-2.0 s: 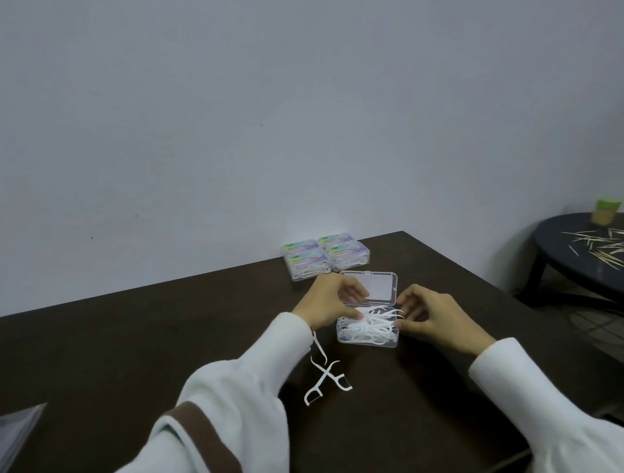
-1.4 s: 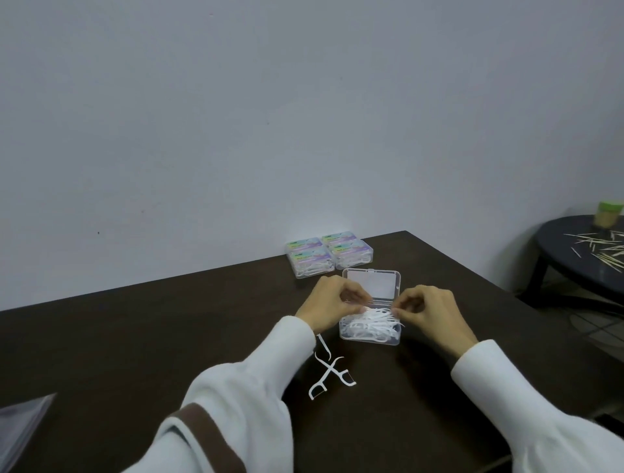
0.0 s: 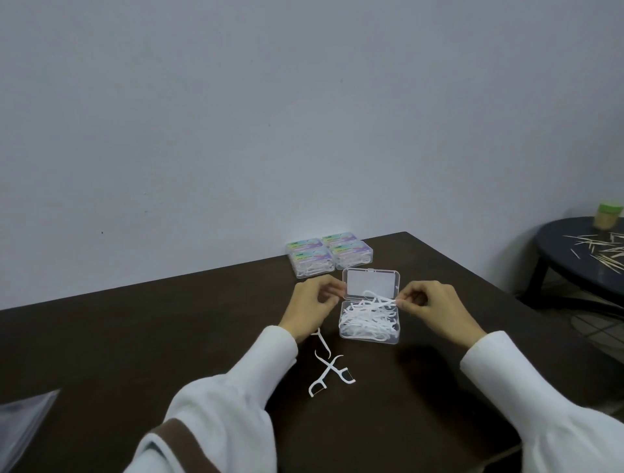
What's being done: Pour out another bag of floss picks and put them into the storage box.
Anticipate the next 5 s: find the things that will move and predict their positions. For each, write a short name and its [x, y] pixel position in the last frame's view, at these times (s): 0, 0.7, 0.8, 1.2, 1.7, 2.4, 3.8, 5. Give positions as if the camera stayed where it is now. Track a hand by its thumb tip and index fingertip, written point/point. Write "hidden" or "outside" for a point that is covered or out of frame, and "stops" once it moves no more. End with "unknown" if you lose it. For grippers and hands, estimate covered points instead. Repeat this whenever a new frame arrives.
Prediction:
white floss pick: hidden [321, 296] [320, 286] [367, 307] hidden hidden hidden hidden
white floss pick: [267, 364] [267, 364] [267, 364] [267, 364] [267, 364] [283, 340] hidden hidden
white floss pick: [324, 375] [324, 375] [324, 375] [324, 375] [324, 375] [315, 365] hidden hidden
left hand: [336, 297]/[346, 287] [308, 287]/[310, 286] [306, 278]/[307, 276] [358, 298]/[357, 297] [283, 343]/[277, 336] [276, 341]/[276, 342] [359, 298]/[358, 295] [341, 297]/[343, 285]
right hand: [393, 301]/[395, 301] [378, 312]/[373, 309] [380, 312]/[374, 308] [395, 309]/[386, 310] [331, 375]/[338, 360] [323, 357]/[324, 352] [393, 316]/[394, 313] [385, 311]/[380, 298]

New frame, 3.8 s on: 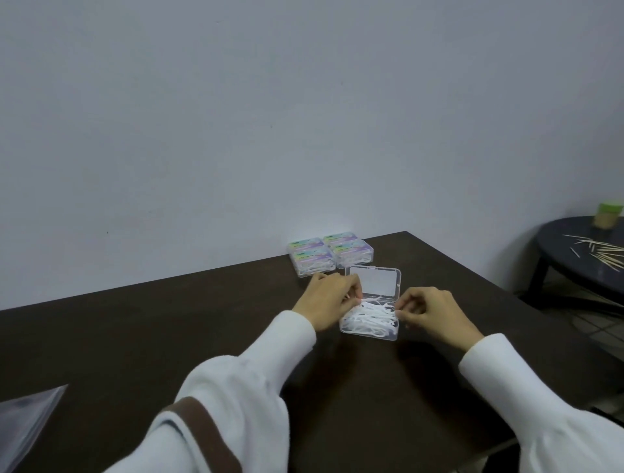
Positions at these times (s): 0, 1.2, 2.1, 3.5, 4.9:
clear plastic storage box with hinged lid: [371, 318] [369, 314] [360, 310] [343, 268] [241, 292]
left hand: [360, 295]/[360, 292] [343, 295]/[345, 283] [339, 301]/[339, 291] [332, 268]/[320, 257] [244, 273]/[249, 258]
right hand: [394, 313]/[395, 310] [386, 309]/[381, 296] [381, 302]/[379, 288] [354, 271]/[358, 258] [252, 269]/[257, 254]

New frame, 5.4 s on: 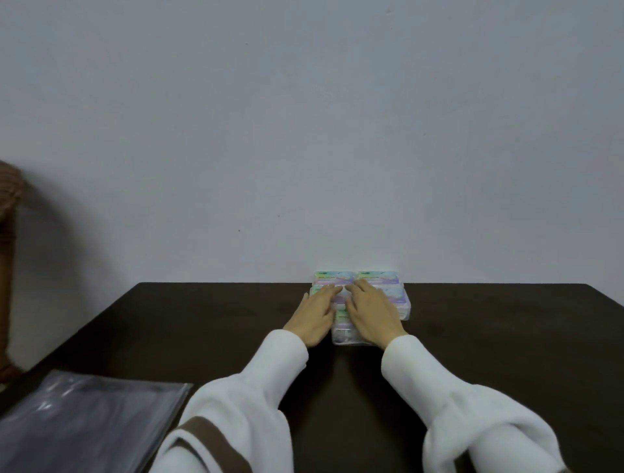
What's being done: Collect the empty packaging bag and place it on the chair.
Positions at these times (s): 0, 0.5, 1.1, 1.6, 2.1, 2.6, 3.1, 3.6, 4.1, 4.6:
empty clear plastic bag: [88, 424] [88, 424] [81, 467] [87, 428] [72, 446] [39, 465] outside outside outside outside
left hand: [332, 306]/[340, 284] [171, 348]/[187, 332] outside [3, 422]/[26, 411] outside/[2, 405] outside/[4, 411] outside outside outside outside
right hand: [347, 293]/[345, 284] [199, 358]/[200, 344] [61, 447]/[99, 403] [93, 389]/[91, 382] [104, 383]/[87, 392] [94, 378]/[52, 413] outside/[25, 402] outside outside outside

